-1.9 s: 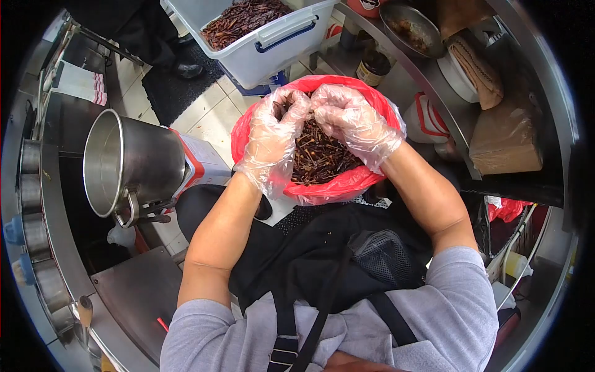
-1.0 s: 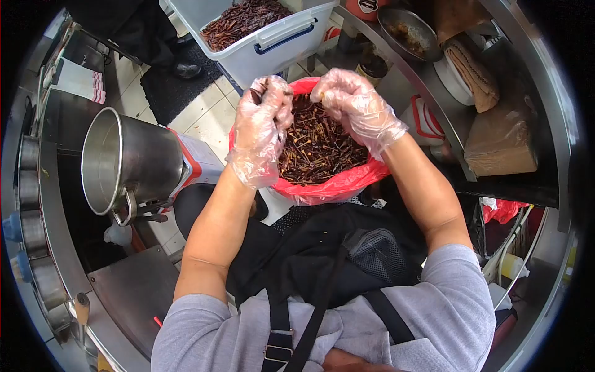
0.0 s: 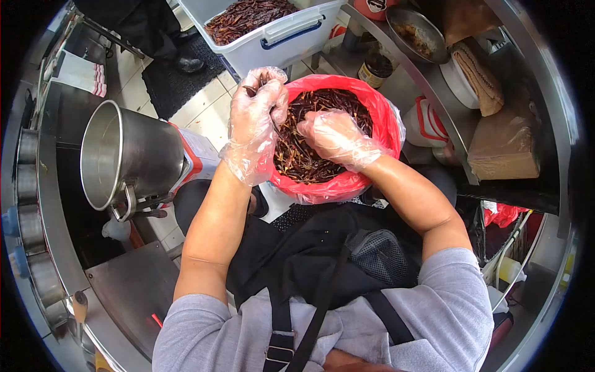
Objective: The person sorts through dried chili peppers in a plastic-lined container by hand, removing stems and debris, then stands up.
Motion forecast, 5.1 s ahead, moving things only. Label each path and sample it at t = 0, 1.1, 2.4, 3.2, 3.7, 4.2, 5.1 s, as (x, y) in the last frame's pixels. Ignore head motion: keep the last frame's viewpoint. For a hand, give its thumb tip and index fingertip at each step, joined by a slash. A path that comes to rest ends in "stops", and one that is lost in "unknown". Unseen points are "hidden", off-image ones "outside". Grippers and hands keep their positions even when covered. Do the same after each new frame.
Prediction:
handful of dried chili peppers: (263, 90) (261, 94) (301, 128) (302, 127) hidden hidden hidden
left hand: (277, 79)/(280, 76) (276, 83)/(276, 82) (319, 132)/(317, 134) (319, 130)/(314, 135) outside (324, 106)/(329, 96) (318, 108)/(321, 93)
right hand: (311, 137)/(310, 130) (325, 121)/(324, 117) (331, 132)/(327, 126) (334, 93)/(345, 96) (347, 77)/(359, 84) (357, 68)/(367, 74) (347, 85)/(360, 90)

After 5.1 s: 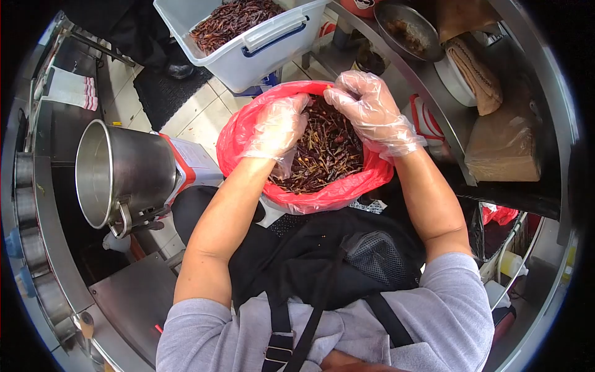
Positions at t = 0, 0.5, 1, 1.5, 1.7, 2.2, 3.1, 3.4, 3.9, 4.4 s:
handful of dried chili peppers: hidden hidden (294, 129) (310, 138) (309, 132) (297, 125) (294, 121) stops
left hand: (305, 115)/(308, 100) (307, 143)/(316, 129) (301, 130)/(299, 121) (323, 142)/(315, 132) (316, 137)/(312, 126) (305, 129)/(302, 123) (299, 124)/(301, 121) (302, 125)/(304, 123) (303, 125)/(304, 123) (305, 119)/(301, 124)
right hand: (331, 94)/(346, 98) (326, 99)/(343, 100) (325, 101)/(339, 101) (322, 105)/(334, 105) (320, 111)/(323, 106) (317, 126)/(319, 121) (322, 127)/(319, 121) (321, 128)/(323, 123) (320, 132)/(322, 124) (320, 114)/(325, 107)

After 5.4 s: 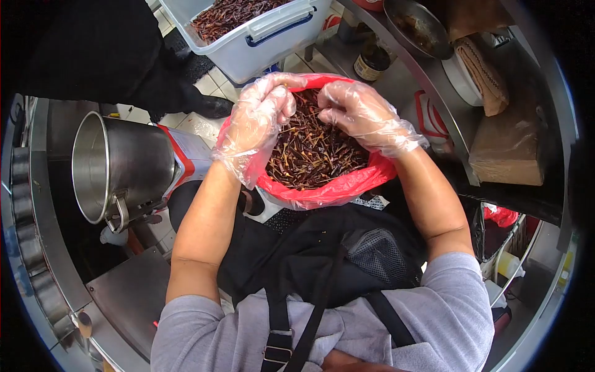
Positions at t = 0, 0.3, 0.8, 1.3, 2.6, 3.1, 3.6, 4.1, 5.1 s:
container lined with red plastic bag: (310, 141) (310, 141) (310, 141) (310, 141) (310, 141) (310, 141) (310, 141) (310, 141) (318, 125)
left hand: (288, 89)/(304, 86) (284, 91)/(301, 82) (297, 90)/(299, 82) (306, 94)/(305, 98) unknown
right hand: (327, 108)/(333, 105) (332, 135)/(337, 130) (325, 136)/(318, 130) (308, 116)/(321, 117) (322, 125)/(324, 126) (334, 106)/(324, 69) (453, 61)/outside (508, 117)/(507, 70) (484, 272)/(518, 203)

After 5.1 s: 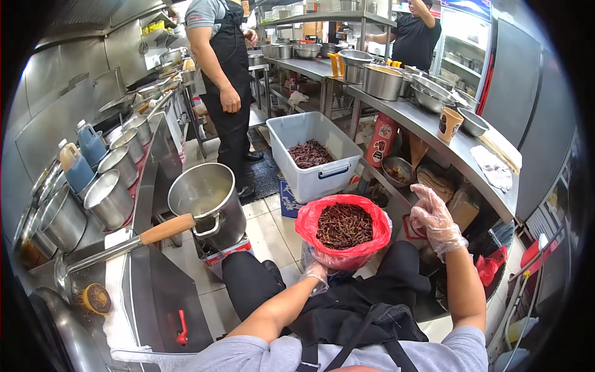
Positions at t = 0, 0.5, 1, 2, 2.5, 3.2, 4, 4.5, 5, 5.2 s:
container lined with red plastic bag: (343, 232) (349, 228) (362, 224) (361, 217) stops
left hand: (328, 265)/(327, 262) (334, 254)/(331, 246) (351, 253)/(345, 244) (307, 239)/(300, 235) (271, 176)/(261, 180) (155, 66)/(161, 67) (337, 70)/(334, 70) (474, 86)/(468, 86) (463, 100)/(462, 101) (456, 138)/(455, 128)
right hand: (414, 208)/(412, 186) (395, 218)/(395, 196) (397, 218)/(399, 193) (392, 175)/(390, 171) (471, 248)/(471, 251) (495, 188)/(492, 194) (520, 183)/(514, 190) (525, 197)/(521, 205) (529, 210)/(528, 219) (535, 230)/(534, 239)

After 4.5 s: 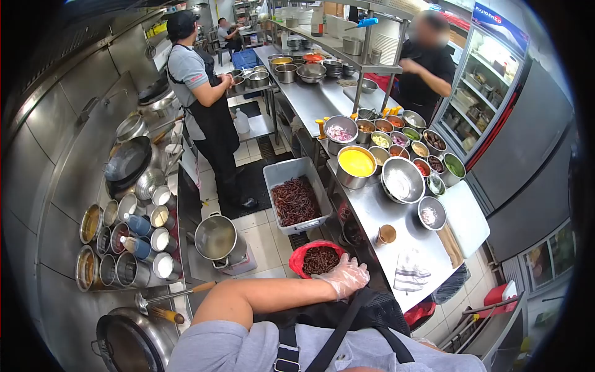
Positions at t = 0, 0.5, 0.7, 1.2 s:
left hand: (355, 279)/(360, 270) (344, 281)/(355, 272) (339, 288)/(350, 276) (341, 308)/(350, 293)
right hand: (391, 320)/(393, 319) (388, 328)/(390, 329) (388, 338)/(390, 340) (391, 360)/(392, 363)

